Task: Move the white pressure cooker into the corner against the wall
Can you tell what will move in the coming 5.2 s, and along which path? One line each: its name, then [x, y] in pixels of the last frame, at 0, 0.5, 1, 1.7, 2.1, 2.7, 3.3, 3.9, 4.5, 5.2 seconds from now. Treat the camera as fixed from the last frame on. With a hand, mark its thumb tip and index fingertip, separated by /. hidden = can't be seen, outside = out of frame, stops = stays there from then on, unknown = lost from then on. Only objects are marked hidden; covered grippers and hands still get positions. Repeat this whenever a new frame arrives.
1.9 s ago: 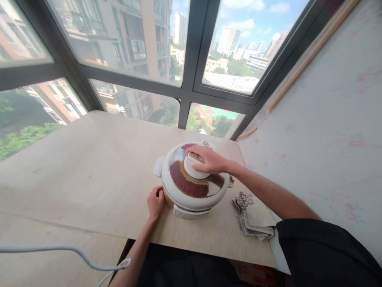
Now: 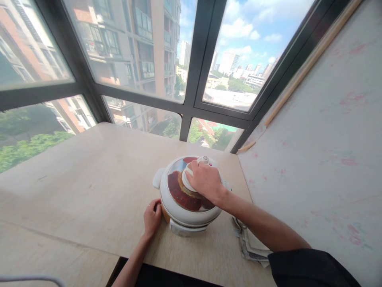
white and gold pressure cooker: [190, 199] [190, 199] [190, 199] [190, 199] [190, 199] [190, 199] [190, 199] [198, 196] [242, 202] [240, 205]
white and shiny red cooker lid: [192, 186] [191, 187] [192, 187] [192, 187] [192, 183] [192, 183] [192, 183] [198, 186] [245, 192] [246, 194]
folded patterned cloth: [253, 243] [253, 243] [253, 243] [253, 243] [253, 243] [255, 240] [266, 242] stops
left hand: [160, 204]/[162, 203] [159, 202]/[162, 202] [159, 203]/[162, 201] [160, 204]/[162, 202] [160, 204]/[162, 202] [160, 203]/[160, 204] [154, 173]/[153, 169] [157, 175]/[161, 170] [208, 181]/[207, 175] [193, 214]/[192, 210]
right hand: [186, 172]/[193, 166] [186, 175]/[192, 169] [187, 179]/[191, 172] [198, 186]/[194, 169] [246, 195]/[253, 190] [246, 221]/[250, 213] [244, 191]/[231, 188] [235, 185]/[232, 182] unknown

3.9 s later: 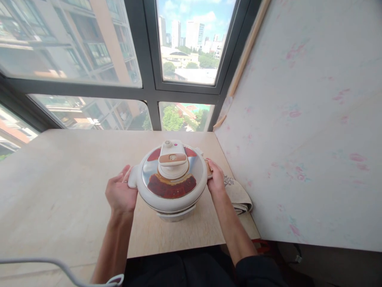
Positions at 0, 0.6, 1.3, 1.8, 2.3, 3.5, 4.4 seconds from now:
white and gold pressure cooker: [172, 183] [214, 175] stops
white and shiny red cooker lid: [172, 172] [216, 166] stops
left hand: [122, 174]/[129, 167] [179, 165]/[179, 159] [172, 200]/[174, 196] [162, 214]/[166, 212] stops

